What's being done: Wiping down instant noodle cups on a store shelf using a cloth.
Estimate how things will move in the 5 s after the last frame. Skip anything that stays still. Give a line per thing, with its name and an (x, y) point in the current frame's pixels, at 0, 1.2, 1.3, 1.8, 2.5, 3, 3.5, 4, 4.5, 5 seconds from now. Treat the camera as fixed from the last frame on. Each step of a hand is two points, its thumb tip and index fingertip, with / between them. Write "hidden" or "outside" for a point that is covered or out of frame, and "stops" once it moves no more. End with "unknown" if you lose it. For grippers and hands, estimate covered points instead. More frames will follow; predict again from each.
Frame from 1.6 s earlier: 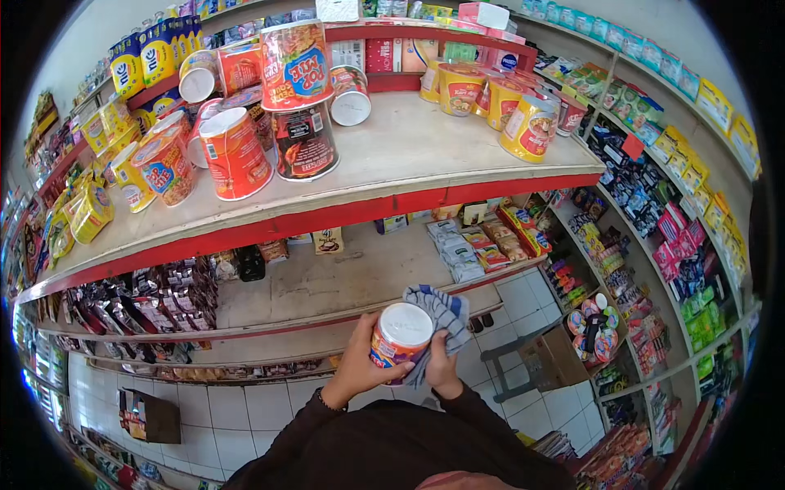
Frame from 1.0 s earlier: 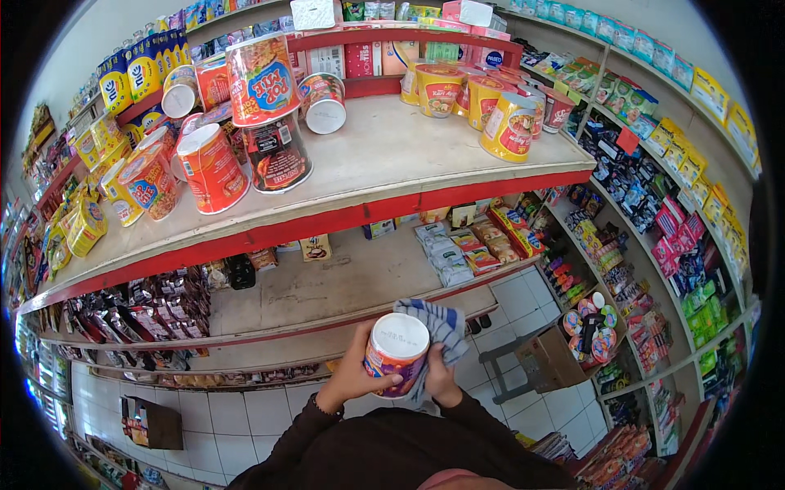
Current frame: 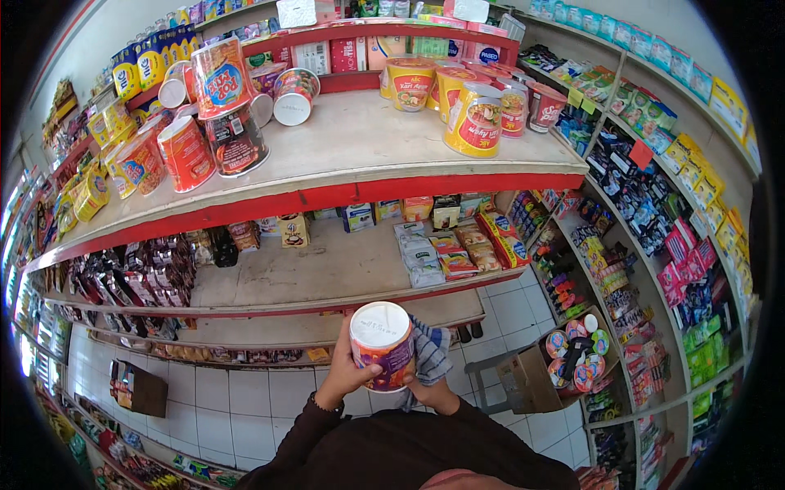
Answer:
purple and orange instant noodle cup: (383, 345) (323, 342) (311, 335) (295, 338) (291, 327) (324, 320) (367, 328) (386, 329) (354, 335) (320, 330)
blue and grey striped cloth: (430, 350) (364, 327) (354, 326) (322, 321) (325, 330) (364, 347) (413, 339) (405, 362) (388, 367) (351, 342)
left hand: (381, 364)/(360, 314) (335, 373)/(312, 308) (324, 367)/(302, 305) (300, 367)/(289, 306) (296, 356)/(279, 301) (333, 363)/(310, 295) (384, 364)/(353, 304) (403, 363)/(376, 313) (369, 363)/(336, 315) (331, 360)/(305, 309)
right hand: (398, 374)/(408, 331) (347, 347)/(340, 314) (339, 347)/(330, 315) (305, 337)/(303, 300) (302, 344)/(307, 311) (337, 363)/(361, 321) (387, 349)/(395, 318) (407, 373)/(397, 346) (384, 382)/(379, 351) (353, 356)/(348, 328)

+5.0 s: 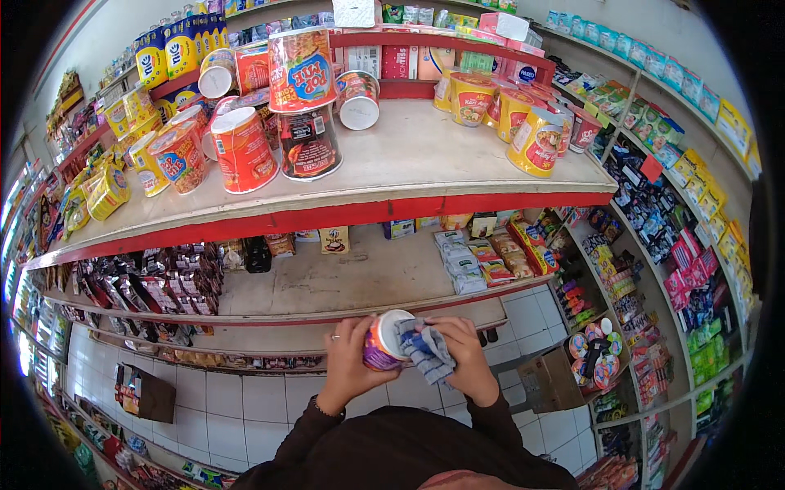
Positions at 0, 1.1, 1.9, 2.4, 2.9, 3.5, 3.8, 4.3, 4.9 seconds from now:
purple and orange instant noodle cup: (388, 339) (397, 347) (423, 349) (433, 361) (446, 365) (396, 332) (373, 346) (341, 323) (366, 326)
blue and grey striped cloth: (426, 349) (443, 338) (469, 364) (485, 351) (485, 340) (440, 339) (415, 354) (382, 355) (405, 348)
left hand: (397, 368)/(374, 319) (407, 383)/(382, 321) (444, 374)/(404, 328) (462, 388)/(415, 345) (458, 395)/(432, 341) (400, 372)/(354, 313) (396, 382)/(364, 325) (368, 349)/(335, 312) (386, 357)/(358, 309)
right hand: (426, 362)/(424, 335) (433, 354)/(419, 329) (461, 382)/(465, 345) (474, 374)/(474, 340) (468, 375)/(463, 337) (407, 366)/(420, 319) (396, 371)/(409, 323) (371, 375)/(383, 324) (402, 363)/(400, 327)

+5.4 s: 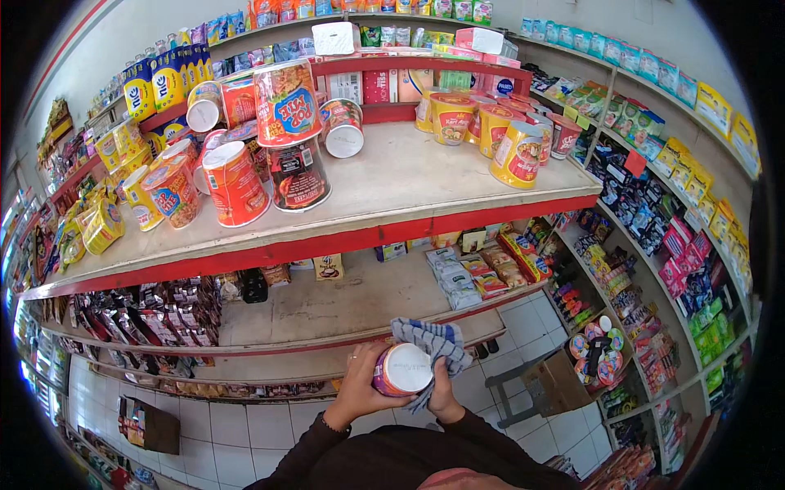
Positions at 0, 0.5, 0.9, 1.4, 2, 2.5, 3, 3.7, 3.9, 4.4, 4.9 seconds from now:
purple and orange instant noodle cup: (401, 370) (431, 362) (450, 356) (470, 373) (421, 354) (373, 348) (374, 344) (383, 355) (403, 367) (403, 350) (436, 356)
blue and grey striped cloth: (437, 344) (462, 341) (492, 351) (487, 343) (446, 379) (403, 376) (426, 359) (430, 359) (446, 351) (463, 372) (473, 387)
left hand: (412, 396)/(391, 344) (437, 394)/(421, 328) (460, 384)/(413, 333) (479, 397)/(438, 341) (445, 402)/(431, 353) (402, 394)/(339, 332) (388, 383)/(328, 325) (393, 389)/(345, 337) (419, 412)/(373, 338) (428, 378)/(374, 334) (457, 383)/(424, 345)
right hand: (442, 352)/(409, 339) (462, 367)/(430, 354) (480, 374)/(472, 341) (487, 367)/(477, 338) (450, 395)/(439, 370) (407, 387)/(398, 363) (424, 355)/(418, 337) (420, 363)/(415, 344) (425, 374)/(417, 351) (448, 380)/(452, 358) (476, 408)/(463, 382)

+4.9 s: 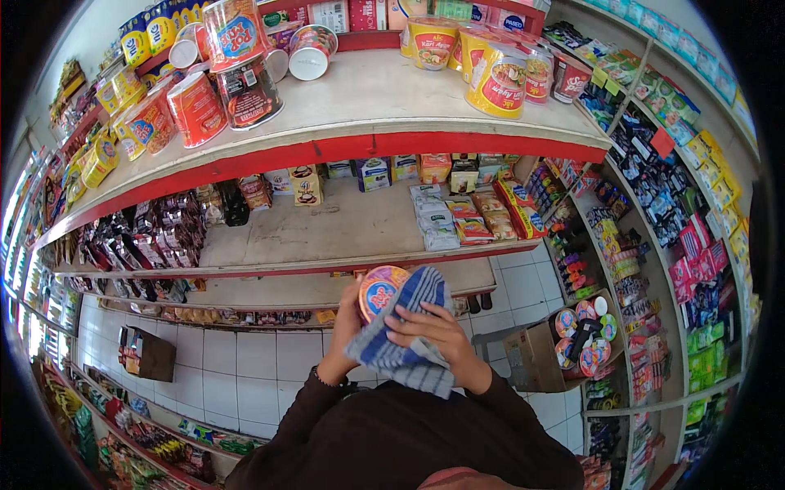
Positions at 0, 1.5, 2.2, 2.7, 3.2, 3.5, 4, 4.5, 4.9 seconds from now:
purple and orange instant noodle cup: (383, 294) (337, 280) (318, 279) (320, 282) (345, 291) (379, 336) (367, 326) (356, 315) (347, 307)
blue and grey striped cloth: (405, 337) (340, 315) (346, 306) (345, 315) (376, 323) (389, 322) (406, 327) (384, 319) (372, 305)
left hand: (400, 329)/(371, 280) (340, 332)/(322, 265) (324, 321)/(310, 253) (330, 321)/(309, 258) (357, 334)/(332, 268) (395, 361)/(391, 304) (408, 356)/(398, 301) (384, 354)/(375, 297) (358, 345)/(335, 278)
right hand: (406, 363)/(392, 328) (343, 333)/(330, 296) (345, 319)/(341, 286) (346, 333)/(334, 297) (381, 348)/(363, 312) (396, 349)/(384, 303) (417, 349)/(400, 310) (396, 346)/(377, 304) (373, 326)/(360, 282)

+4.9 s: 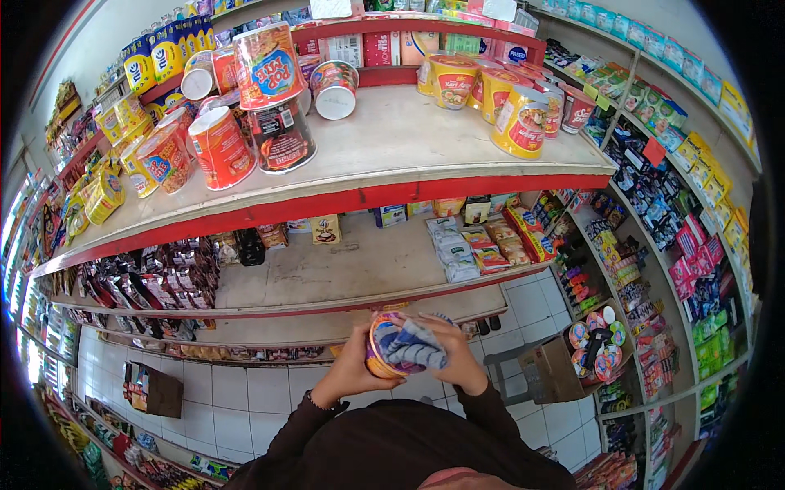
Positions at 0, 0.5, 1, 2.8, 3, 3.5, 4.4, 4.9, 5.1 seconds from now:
purple and orange instant noodle cup: (390, 345) (358, 330) (349, 325) (417, 344) (419, 341) (394, 338) (364, 310) (369, 334) (355, 348)
blue and grey striped cloth: (417, 342) (437, 309) (380, 345) (466, 332) (468, 328) (445, 327) (383, 372) (412, 329) (362, 335)
left hand: (403, 380)/(376, 319) (367, 366)/(340, 307) (366, 361)/(339, 306) (423, 349)/(387, 326) (424, 351)/(381, 324) (395, 342)/(368, 320) (382, 347)/(323, 292) (379, 359)/(364, 308) (378, 367)/(367, 318)
right hand: (418, 361)/(405, 322) (423, 330)/(431, 294) (382, 371)/(368, 335) (452, 343)/(444, 320) (449, 351)/(445, 326) (430, 346)/(422, 322) (396, 336)/(380, 333) (394, 347)/(391, 324) (361, 357)/(353, 323)

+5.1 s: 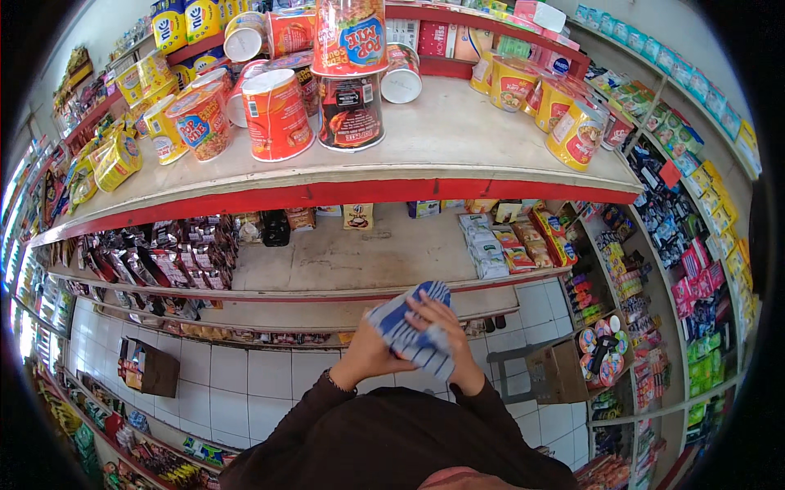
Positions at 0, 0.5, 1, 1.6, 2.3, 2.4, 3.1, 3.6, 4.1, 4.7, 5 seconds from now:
purple and orange instant noodle cup: (397, 341) (380, 312) (323, 313) (264, 359) (240, 345) (236, 328) (325, 370) (390, 375) (414, 375) (441, 375) (403, 324)
blue and grey striped cloth: (413, 328) (394, 345) (338, 347) (251, 332) (255, 329) (258, 347) (333, 358) (391, 352) (449, 373) (428, 347) (424, 358)
left hand: (418, 361)/(413, 310) (394, 361)/(377, 311) (346, 361)/(317, 309) (286, 377)/(249, 335) (266, 361)/(222, 325) (267, 358)/(227, 324) (347, 374)/(308, 339) (406, 382)/(373, 340) (456, 391)/(437, 352) (450, 395)/(424, 348) (422, 375)/(397, 327)
right hand: (410, 351)/(405, 315) (398, 356)/(384, 327) (346, 363)/(325, 332) (262, 352)/(242, 330) (266, 349)/(248, 321) (268, 362)/(247, 335) (347, 375)/(319, 351) (402, 365)/(383, 339) (457, 389)/(437, 365) (447, 368)/(428, 337) (432, 380)/(417, 343)

